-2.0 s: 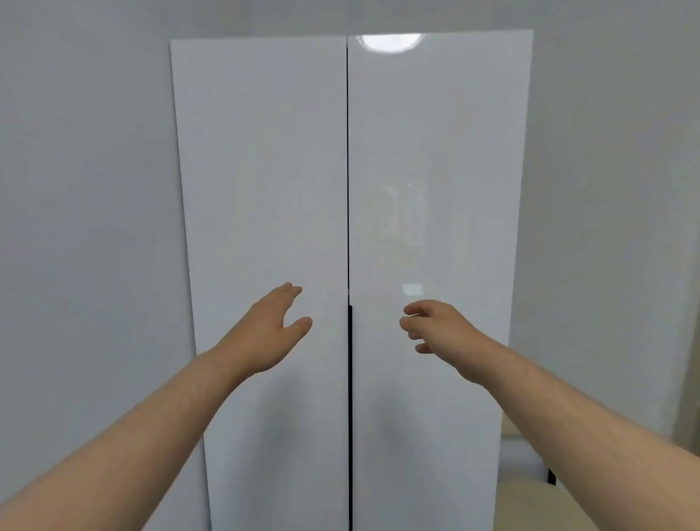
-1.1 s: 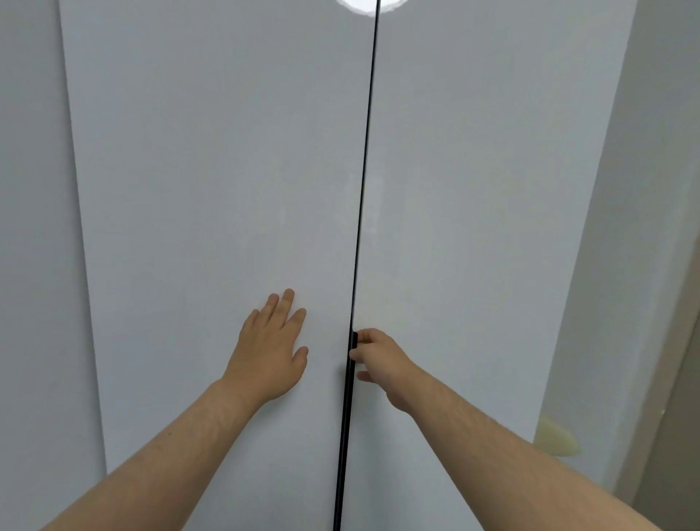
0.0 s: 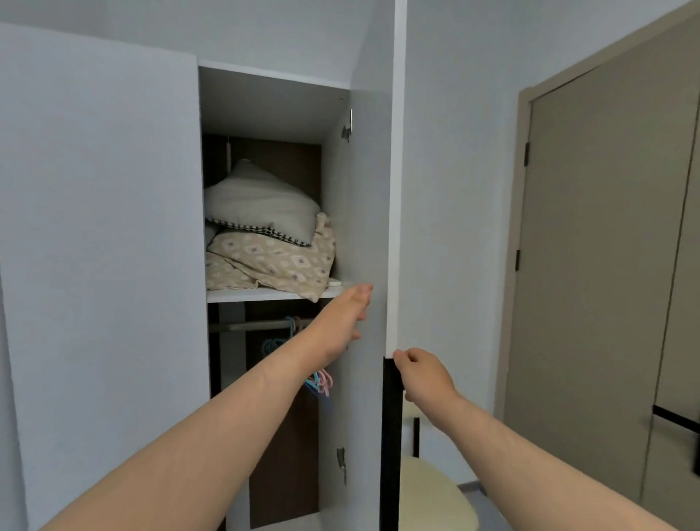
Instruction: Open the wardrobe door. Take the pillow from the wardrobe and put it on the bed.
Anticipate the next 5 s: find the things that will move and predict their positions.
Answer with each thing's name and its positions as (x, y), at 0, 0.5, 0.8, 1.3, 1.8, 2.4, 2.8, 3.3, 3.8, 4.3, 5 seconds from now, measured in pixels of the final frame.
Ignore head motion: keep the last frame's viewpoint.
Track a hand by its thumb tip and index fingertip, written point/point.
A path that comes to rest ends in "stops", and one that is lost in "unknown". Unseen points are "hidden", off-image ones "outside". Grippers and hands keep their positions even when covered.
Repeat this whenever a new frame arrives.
white wardrobe door with black handle: (374, 274) (393, 263) (396, 186) stops
plain white wardrobe door: (104, 285) (104, 285) (104, 285) (104, 285) (109, 232) outside outside outside stops
left hand: (366, 284)/(371, 282) (273, 280)/(275, 274) (206, 284)/(181, 261) (213, 287)/(189, 252) (196, 299)/(180, 254) (25, 325)/outside outside (20, 297)/(3, 266) (207, 230)/(198, 216) (225, 199)/(218, 199) (217, 187)/(203, 184)
right hand: (398, 352)/(406, 372) (397, 300)/(402, 281) (284, 308)/(282, 281) (246, 317)/(244, 286) (247, 317)/(246, 288) (39, 270)/(17, 255) outside (102, 263)/(104, 263) (277, 235)/(285, 232) (289, 222)/(304, 221) (285, 210)/(290, 212)

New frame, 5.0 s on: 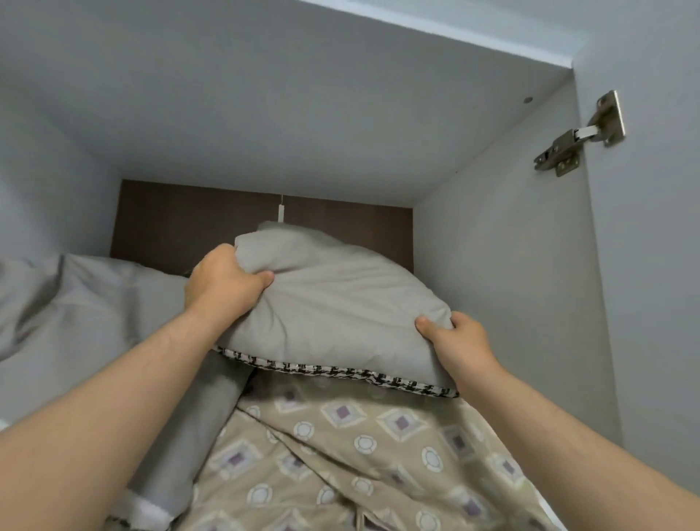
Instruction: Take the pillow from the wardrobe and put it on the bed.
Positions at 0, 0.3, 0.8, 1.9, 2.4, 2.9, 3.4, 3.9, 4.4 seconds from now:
grey pillow with houndstooth edge: (339, 312) (308, 344) hidden hidden hidden hidden hidden hidden hidden
left hand: (271, 270)/(242, 264) (183, 289)/(143, 269) unknown
right hand: (415, 319)/(422, 322) (435, 311)/(434, 334) unknown

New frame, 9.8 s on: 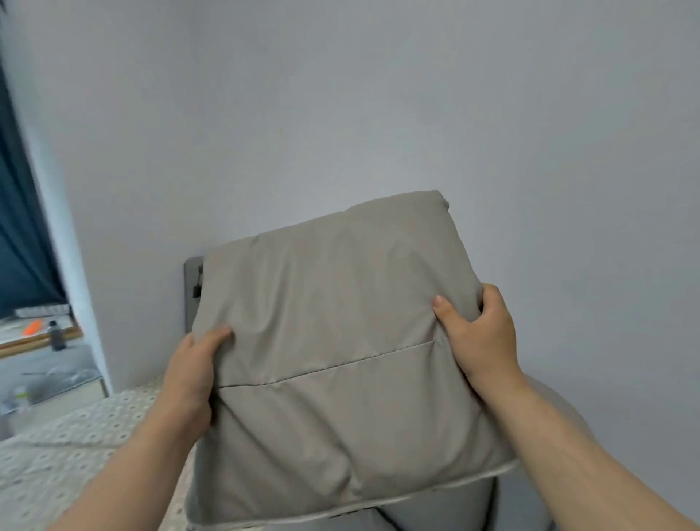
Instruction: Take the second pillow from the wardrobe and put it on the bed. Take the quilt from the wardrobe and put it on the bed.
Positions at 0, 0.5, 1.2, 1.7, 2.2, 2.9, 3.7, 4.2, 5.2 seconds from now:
grey pillow with white zipper: (339, 361) (328, 396) (317, 464) (325, 452) (325, 452) hidden hidden hidden hidden
left hand: (234, 326)/(232, 317) (245, 430)/(234, 426) outside outside (308, 429)/(288, 420) (665, 331)/(642, 306) unknown
right hand: (437, 296)/(455, 294) (358, 367)/(365, 360) (348, 472)/(356, 470) (330, 500)/(326, 484) (333, 421)/(333, 409) outside unknown

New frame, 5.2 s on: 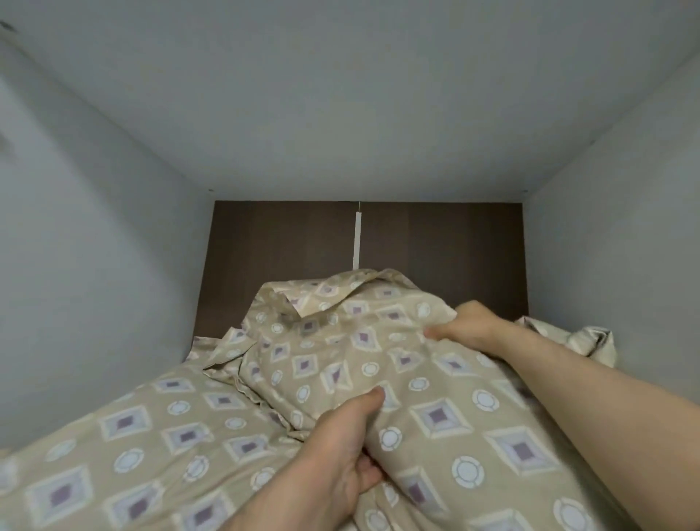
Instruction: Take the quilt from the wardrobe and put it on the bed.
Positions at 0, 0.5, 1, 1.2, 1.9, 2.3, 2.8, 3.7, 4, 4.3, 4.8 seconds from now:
beige diamond-patterned quilt: (421, 389) (376, 374) outside hidden hidden hidden hidden hidden hidden hidden hidden
left hand: (392, 396)/(391, 406) (306, 303)/(260, 328) outside unknown
right hand: (419, 334)/(443, 334) (384, 242)/(433, 246) (390, 319)/(518, 308) unknown

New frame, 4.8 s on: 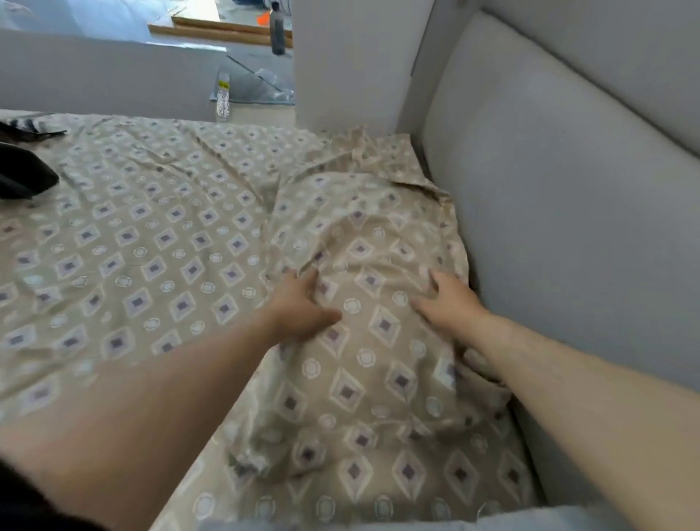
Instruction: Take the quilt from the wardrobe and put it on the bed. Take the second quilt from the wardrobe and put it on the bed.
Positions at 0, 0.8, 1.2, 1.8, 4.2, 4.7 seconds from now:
beige diamond-patterned quilt: (366, 307) (381, 338) (381, 338) (381, 338) hidden hidden
left hand: (345, 305)/(313, 263) (349, 327)/(312, 297) unknown
right hand: (403, 292)/(424, 266) (432, 325)/(462, 294) unknown

